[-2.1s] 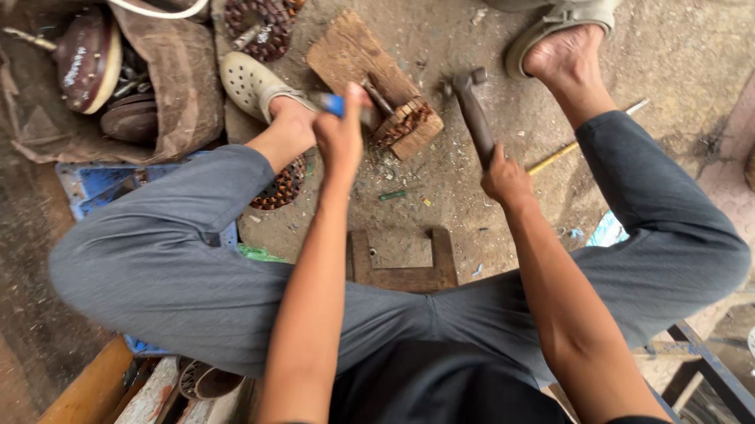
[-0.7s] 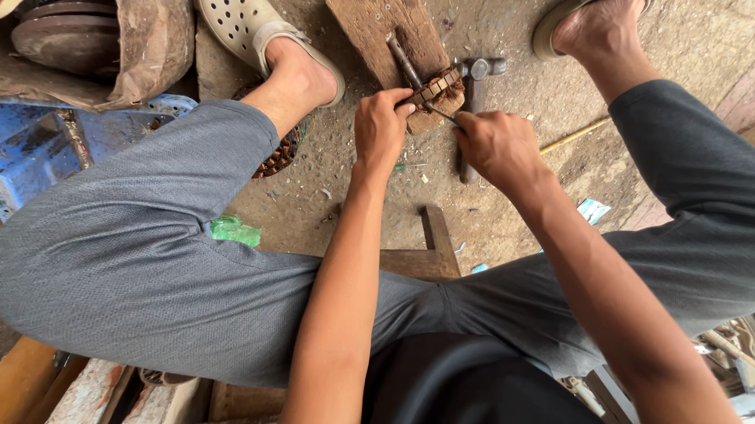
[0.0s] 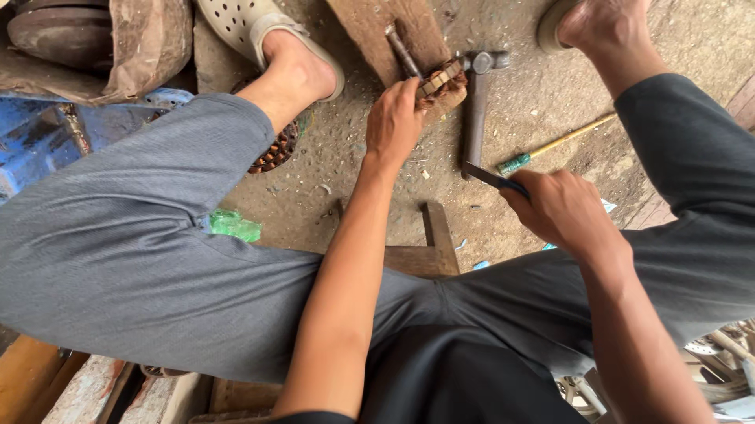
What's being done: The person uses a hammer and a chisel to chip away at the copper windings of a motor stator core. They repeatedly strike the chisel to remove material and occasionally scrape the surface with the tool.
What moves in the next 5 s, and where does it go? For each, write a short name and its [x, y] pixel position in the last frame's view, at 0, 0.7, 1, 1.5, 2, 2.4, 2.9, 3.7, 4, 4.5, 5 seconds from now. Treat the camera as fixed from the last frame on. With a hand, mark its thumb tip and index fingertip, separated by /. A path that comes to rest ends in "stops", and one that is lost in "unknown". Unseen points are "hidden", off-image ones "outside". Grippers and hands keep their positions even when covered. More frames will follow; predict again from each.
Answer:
flat chisel with blue handle: [498, 181] [594, 230] [576, 348] [556, 351] [551, 316] [583, 329] [569, 345] [547, 374] [565, 359] [586, 396] [591, 398]
stator core with frayed copper windings: [439, 84] [512, 203] [532, 329] [551, 338] [557, 296] [565, 284] [581, 299] [594, 319] [593, 317] [628, 361] [630, 369]
left hand: [419, 106]/[415, 76] [450, 195]/[455, 174] [467, 307]/[474, 275] [481, 321]/[490, 279] [492, 289]/[495, 263] [500, 289]/[503, 252] [506, 309]/[513, 268] [534, 340]/[541, 296] [528, 333]/[541, 295] [564, 376]/[570, 337] [574, 379]/[574, 339]
right hand: [503, 190]/[513, 189] [595, 241]/[608, 225] [602, 361]/[613, 351] [571, 367]/[581, 356] [558, 310]/[576, 305] [587, 320]/[604, 313] [568, 345]/[581, 335] [551, 370]/[572, 369] [567, 349]/[582, 344] [580, 389]/[590, 373] [587, 392]/[610, 380]

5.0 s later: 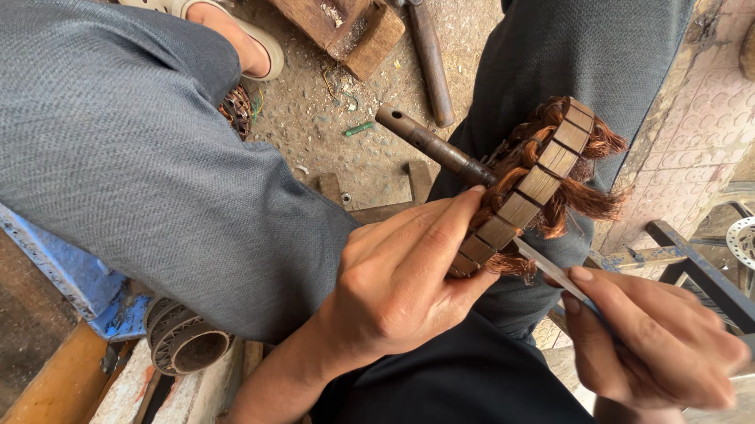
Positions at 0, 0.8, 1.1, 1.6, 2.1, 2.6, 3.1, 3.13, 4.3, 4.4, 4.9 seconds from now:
flat chisel with blue handle: [572, 289] [621, 301] [607, 284] [574, 291] [550, 272] [495, 284] [609, 284] [587, 273] [479, 285] [489, 272] [520, 228]
stator core with frayed copper windings: [533, 191] [548, 176] [540, 166] [512, 182] [472, 182] [440, 184] [410, 174] [406, 171] [413, 198] [414, 194] [409, 180]
left hand: [511, 247]/[476, 184] [531, 235]/[504, 184] [522, 232]/[502, 174] [482, 238]/[461, 182] [473, 262]/[433, 184] [437, 259]/[415, 188] [373, 253]/[360, 182] [367, 253]/[355, 182] [393, 262]/[359, 192] [399, 257]/[363, 191] [384, 241]/[357, 163]
right hand: [571, 286]/[587, 260] [623, 333]/[635, 298] [626, 336]/[636, 291] [593, 346]/[592, 298] [578, 307]/[567, 262] [531, 336]/[522, 271] [574, 311]/[573, 263] [557, 298]/[557, 253] [482, 265]/[494, 251] [496, 258]/[505, 244] [519, 222]/[527, 209]

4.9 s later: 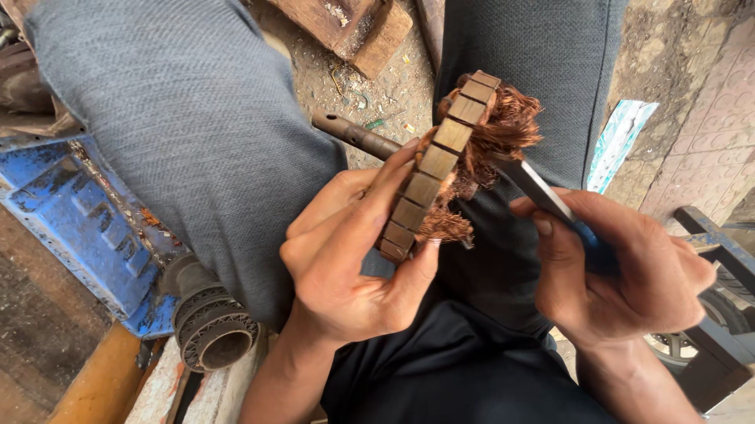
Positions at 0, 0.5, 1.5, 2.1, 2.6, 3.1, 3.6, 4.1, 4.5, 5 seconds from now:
flat chisel with blue handle: [560, 210] [481, 229] [510, 218] [496, 235] [490, 244] [532, 243] [486, 254] [486, 270] [495, 275] [473, 268]
stator core with frayed copper windings: [454, 165] [433, 171] [454, 180] [441, 177] [432, 171] [401, 153] [402, 163] [413, 183] [441, 203] [400, 163]
left hand: [429, 224]/[405, 150] [407, 242]/[379, 164] [416, 243]/[398, 165] [418, 242]/[388, 163] [406, 241]/[367, 166] [363, 221]/[330, 166] [373, 245]/[339, 174] [399, 284]/[355, 186] [418, 294]/[386, 205] [362, 257]/[321, 169]
right hand: [559, 204]/[568, 191] [500, 227]/[507, 219] [546, 223]/[535, 205] [527, 243]/[520, 214] [514, 254]/[490, 213] [531, 257]/[537, 219] [478, 262]/[477, 246] [476, 290]/[480, 270] [474, 274]/[491, 263] [499, 281]/[477, 244]

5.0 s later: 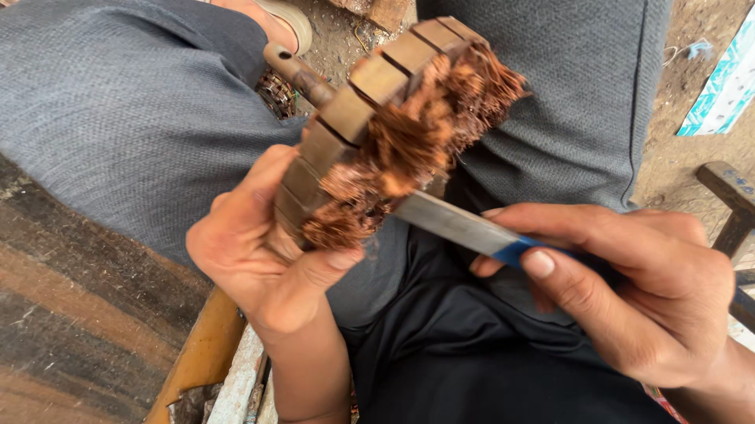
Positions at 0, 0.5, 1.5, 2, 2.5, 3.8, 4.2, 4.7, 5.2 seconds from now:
flat chisel with blue handle: [505, 245] [491, 245] [607, 139] [568, 131] [532, 178] [363, 69] [382, 17] [342, 43] outside
stator core with frayed copper windings: [392, 133] [366, 122] [407, 97] [408, 87] [404, 90] [404, 92] [409, 91] [405, 76] outside
left hand: [351, 246]/[308, 151] [286, 220]/[277, 147] [343, 150]/[347, 97] [347, 151]/[349, 95] [336, 159]/[331, 97] [382, 82]/[385, 26] [392, 77]/[391, 24] [399, 50]/[399, 17] outside
right hand: [539, 259]/[509, 216] [516, 284]/[501, 199] [588, 160]/[632, 111] [566, 154]/[607, 113] [582, 253]/[546, 224] [369, 122]/[218, 18] [367, 82]/outside unknown

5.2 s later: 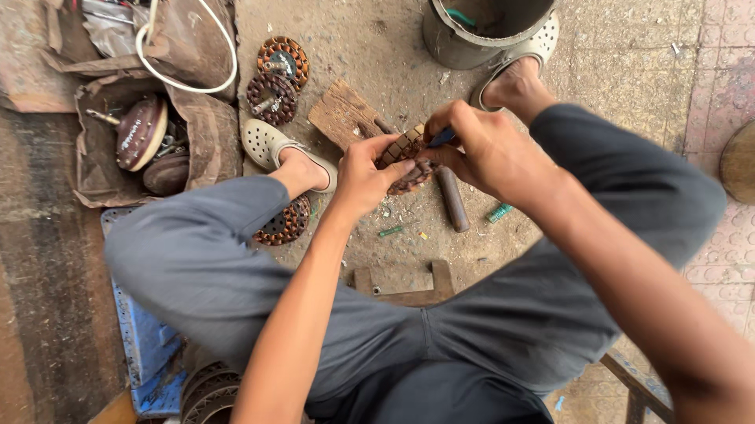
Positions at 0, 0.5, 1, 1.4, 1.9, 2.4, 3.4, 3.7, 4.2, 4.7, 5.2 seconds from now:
wooden-handled ball-peen hammer: [448, 191] [448, 191] [448, 191] [448, 191] [448, 191] [448, 191] [445, 173] [443, 174] [462, 174] [429, 206] [463, 189]
flat chisel with blue handle: [441, 138] [418, 171] [405, 191] [399, 185] hidden hidden [387, 197] [389, 193] [393, 177] [394, 173] [401, 173]
stator core with frayed copper windings: [407, 159] [391, 154] [394, 167] [394, 164] [398, 151] [387, 153] [400, 158] [399, 161] [402, 159] stops
left hand: [411, 165]/[410, 144] [391, 179]/[387, 163] [390, 189]/[385, 168] [391, 192]/[370, 161] [394, 185]/[379, 150] [398, 172]/[396, 168] [396, 182]/[392, 165] [397, 181]/[395, 164] [395, 179]/[397, 152] [398, 176]/[404, 143] [402, 172]/[403, 149]
right hand: [427, 159]/[442, 128] [402, 174]/[405, 163] [410, 204]/[403, 198] [402, 201]/[397, 194] [396, 173]/[390, 170] [391, 175]/[389, 157] [432, 193]/[460, 181] [433, 194]/[449, 197] [449, 219]/[463, 215] [443, 231]/[458, 236] [478, 240]/[505, 220]

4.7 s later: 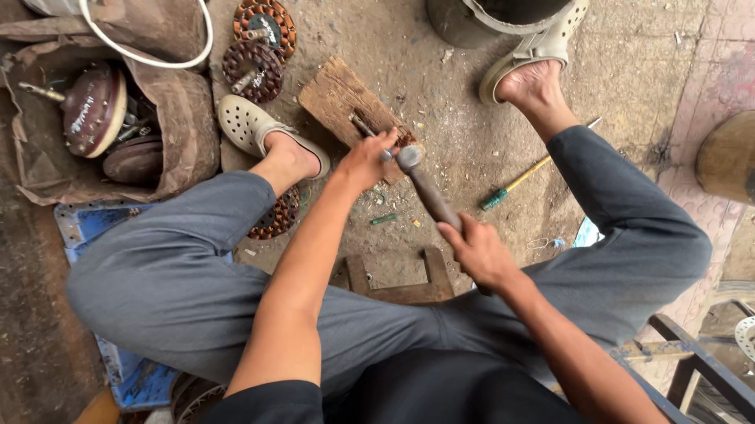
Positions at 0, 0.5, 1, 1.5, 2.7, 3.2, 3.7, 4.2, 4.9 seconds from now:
wooden-handled ball-peen hammer: [435, 205] [469, 186] [468, 196] [444, 210] [515, 235] [562, 241] [573, 244] [570, 242] [538, 235]
flat chisel with blue handle: [387, 154] [394, 155] [395, 155] [396, 152] [364, 135] [333, 153] [340, 167] [369, 173] [378, 172]
left hand: [391, 159]/[398, 122] [395, 155]/[397, 129] [392, 159]/[396, 129] [398, 155]/[400, 128] [379, 124]/[376, 124] [346, 147]/[350, 140] [353, 157]/[351, 151] [372, 155]/[376, 132] [377, 143]/[372, 119]
right hand: [443, 226]/[456, 228] [477, 235]/[504, 214] [451, 248]/[458, 233] [443, 247]/[453, 230] [493, 290]/[492, 275] [518, 288]/[510, 273] [521, 288]/[514, 273] [520, 287]/[513, 273] [497, 290]/[497, 278]

